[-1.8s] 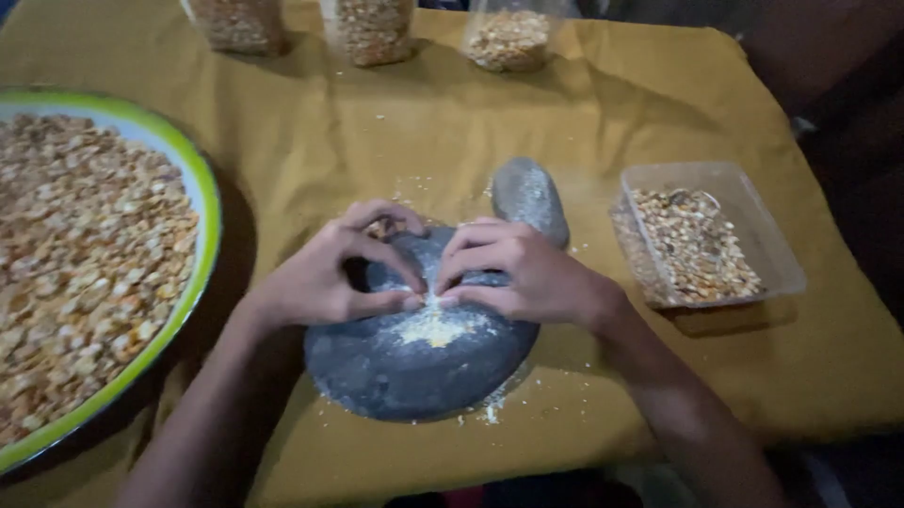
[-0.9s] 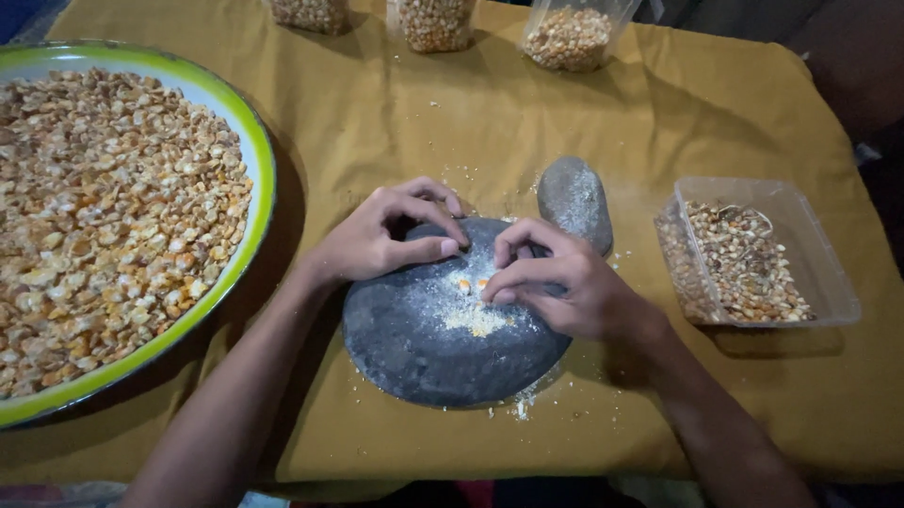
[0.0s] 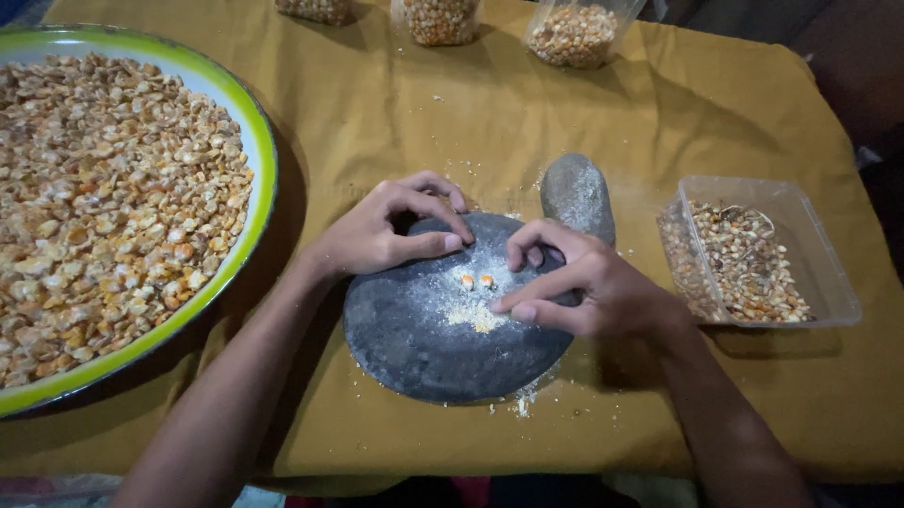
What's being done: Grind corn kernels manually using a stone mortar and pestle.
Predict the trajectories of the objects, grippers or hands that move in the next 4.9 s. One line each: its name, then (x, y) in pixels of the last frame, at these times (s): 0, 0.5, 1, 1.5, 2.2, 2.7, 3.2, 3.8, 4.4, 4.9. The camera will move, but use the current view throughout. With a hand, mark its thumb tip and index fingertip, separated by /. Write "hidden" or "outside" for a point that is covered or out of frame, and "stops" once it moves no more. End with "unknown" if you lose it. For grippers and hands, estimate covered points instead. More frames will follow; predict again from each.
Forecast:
left hand: (460, 243)/(471, 232) (457, 247)/(469, 240) (455, 247)/(469, 242) (455, 247)/(470, 243) (458, 246)/(469, 236) (469, 232)/(474, 220) (455, 202)/(462, 187) (469, 213)/(471, 198) (495, 283)/(502, 263) (499, 277)/(506, 259)
right hand: (513, 313)/(505, 315) (523, 305)/(502, 334) (535, 304)/(508, 295) (521, 348)/(498, 307) (488, 313)/(494, 308) (454, 234)/(460, 230) (287, 182)/(287, 177) (271, 171)/(271, 165) (522, 274)/(519, 261) (515, 269)/(515, 257)

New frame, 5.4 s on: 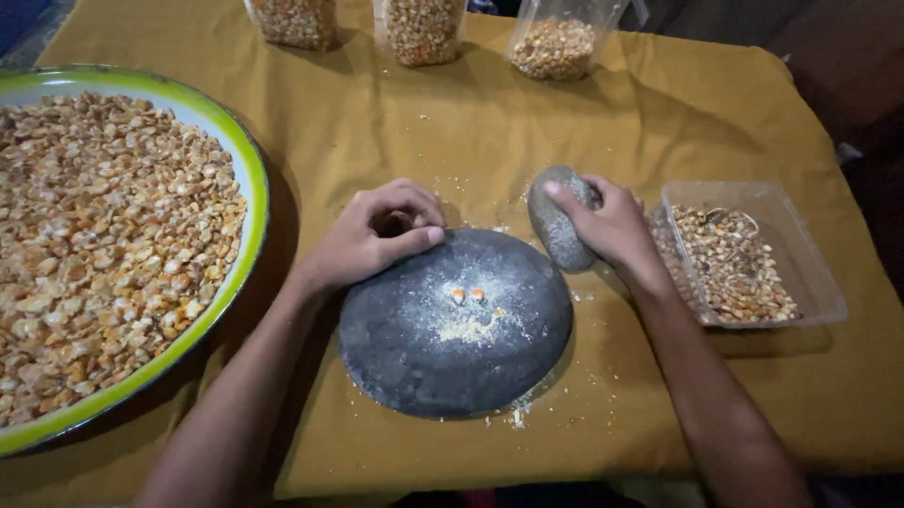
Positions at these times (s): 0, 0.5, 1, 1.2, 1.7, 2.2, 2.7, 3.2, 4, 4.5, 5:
small oval gray pestle stone: (565, 219) (573, 208) (574, 198) (472, 235) (516, 205) (510, 241) (463, 260) (456, 275) (528, 227) (556, 223) (576, 214)
left hand: (444, 239)/(444, 229) (448, 232)/(456, 219) (439, 215)/(452, 201) (425, 227)/(445, 205) (437, 218)/(454, 212) (435, 218)/(455, 212) (431, 220)/(454, 212) (432, 221)/(456, 214) (436, 219)/(459, 216) (433, 220)/(459, 217) (461, 299)/(466, 275)
right hand: (547, 189)/(572, 187) (576, 193)/(572, 154) (579, 199)/(553, 137) (455, 269)/(412, 246) (503, 222)/(485, 151) (486, 257)/(475, 192) (447, 295)/(421, 241) (441, 316)/(416, 262) (509, 245)/(494, 181) (580, 193)/(555, 153) (586, 169)/(582, 171)

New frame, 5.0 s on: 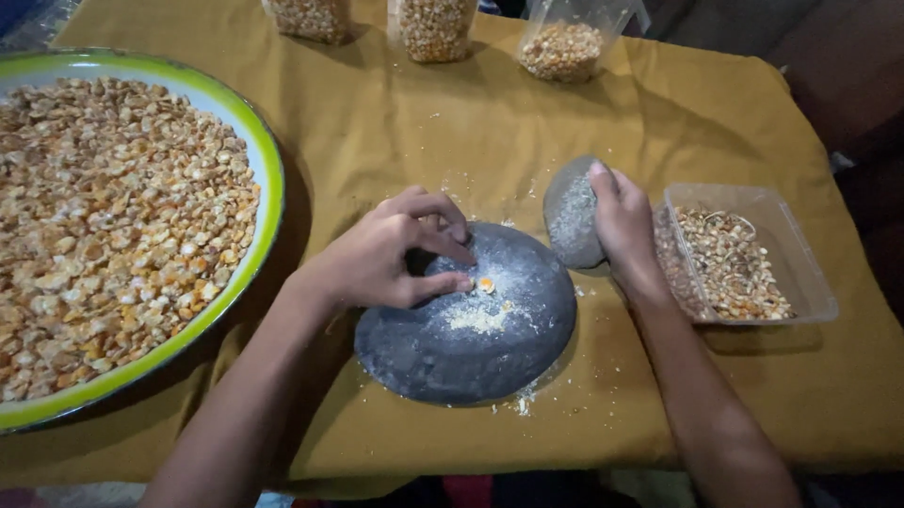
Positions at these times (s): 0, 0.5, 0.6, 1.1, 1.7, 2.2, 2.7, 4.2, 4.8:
left hand: (468, 288)/(473, 265) (472, 293)/(471, 279) (471, 293)/(470, 279) (468, 294)/(468, 282) (300, 263)/(301, 255) (141, 265)/(141, 239) (453, 266)/(449, 254) (664, 228)/(669, 226) (675, 236)/(681, 221)
right hand: (591, 167)/(586, 170) (505, 266)/(493, 257) (491, 282)/(477, 272) (487, 287)/(480, 283) (334, 248)/(330, 239) (186, 232)/(194, 227) (617, 267)/(607, 258) (714, 246)/(715, 242) (729, 221)/(726, 212)

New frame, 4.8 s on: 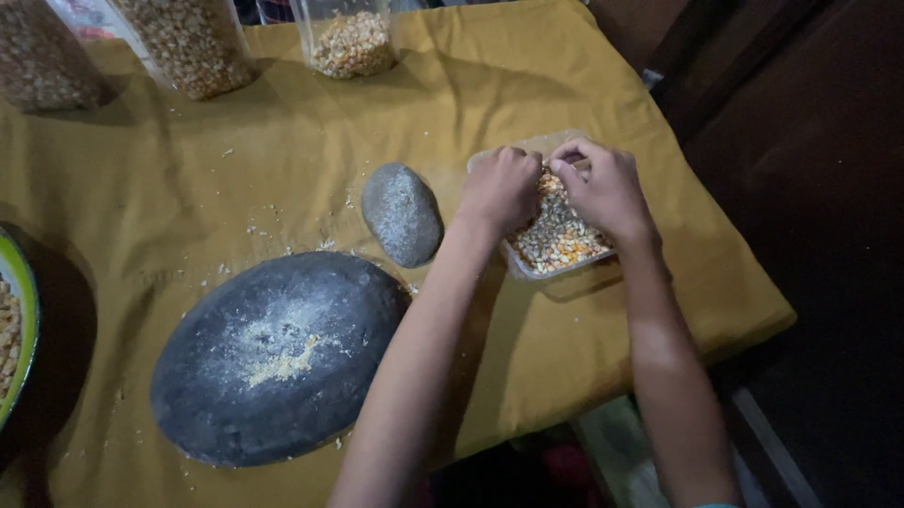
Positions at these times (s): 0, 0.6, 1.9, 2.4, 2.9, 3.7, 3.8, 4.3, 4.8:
small oval gray pestle stone: (401, 214) (401, 214) (401, 214) (401, 214) (401, 214) (414, 204) (419, 205) (387, 217) (315, 293)
left hand: (527, 192)/(528, 176) (545, 164)/(545, 158) (293, 323)/(298, 310) (306, 338)/(306, 312) (301, 321)/(303, 301) (291, 272)/(304, 244) (292, 271)/(306, 242) (290, 261)/(307, 242) (283, 256)/(315, 244)
right hand: (555, 168)/(551, 159) (561, 167)/(557, 153) (318, 324)/(316, 321) (321, 313)/(315, 306) (350, 250)/(347, 245) (387, 214)/(409, 149) (401, 194)/(399, 151) (384, 227)/(353, 173) (298, 330)/(263, 277)

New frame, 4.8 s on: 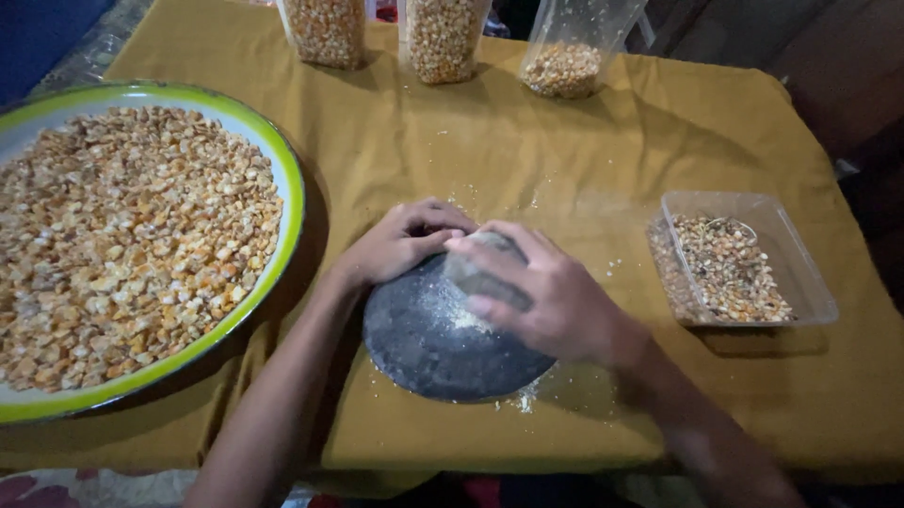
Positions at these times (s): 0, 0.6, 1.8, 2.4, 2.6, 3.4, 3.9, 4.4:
small oval gray pestle stone: (489, 271) (446, 291) (532, 231) (507, 247) (458, 292) (587, 211) stops
left hand: (456, 233)/(476, 231) (457, 231)/(479, 232) (458, 232)/(484, 230) (463, 232)/(478, 228) (457, 231)/(484, 232) (473, 311)/(483, 283) (473, 310)/(473, 297) (467, 309)/(464, 299)
right hand: (472, 298)/(452, 244) (424, 338)/(401, 285) (519, 261)/(500, 193) (494, 281)/(477, 217) (439, 342)/(418, 285) (601, 170)/(598, 186) (551, 205)/(546, 196) (479, 297)/(472, 287)

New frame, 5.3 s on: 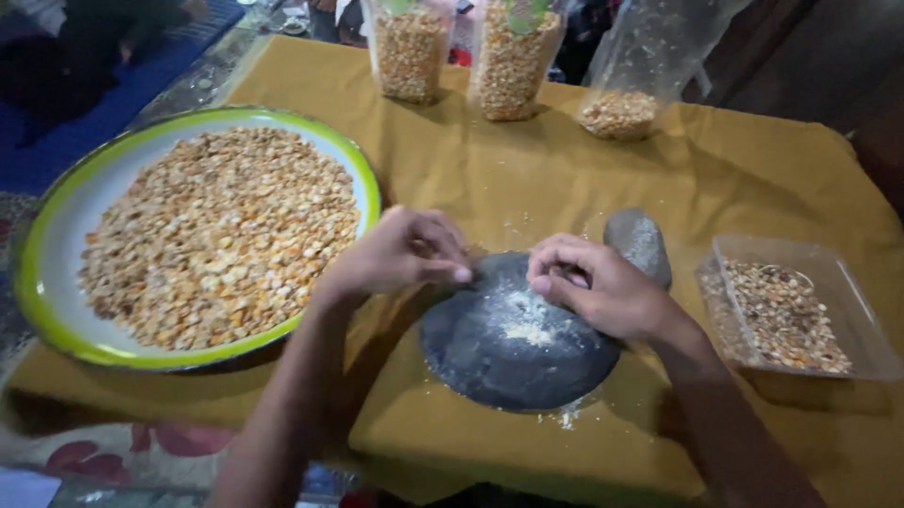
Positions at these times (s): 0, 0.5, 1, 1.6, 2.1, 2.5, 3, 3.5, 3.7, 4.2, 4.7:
left hand: (469, 284)/(465, 270) (283, 278)/(282, 265) (313, 249)/(310, 240) (655, 294)/(661, 296) (736, 274)/(738, 265) (743, 268)/(749, 263) (765, 280)/(766, 263) (757, 262)/(761, 255) (758, 259)/(773, 262) (751, 258)/(755, 245) (578, 311)/(571, 288)
right hand: (533, 286)/(532, 289) (332, 248)/(331, 237) (366, 264)/(367, 249) (818, 307)/(826, 291) (797, 288)/(786, 276) (782, 292)/(779, 284) (811, 278)/(805, 272) (804, 279)/(807, 264) (826, 266)/(831, 255) (839, 259)/(843, 246) (594, 295)/(588, 287)

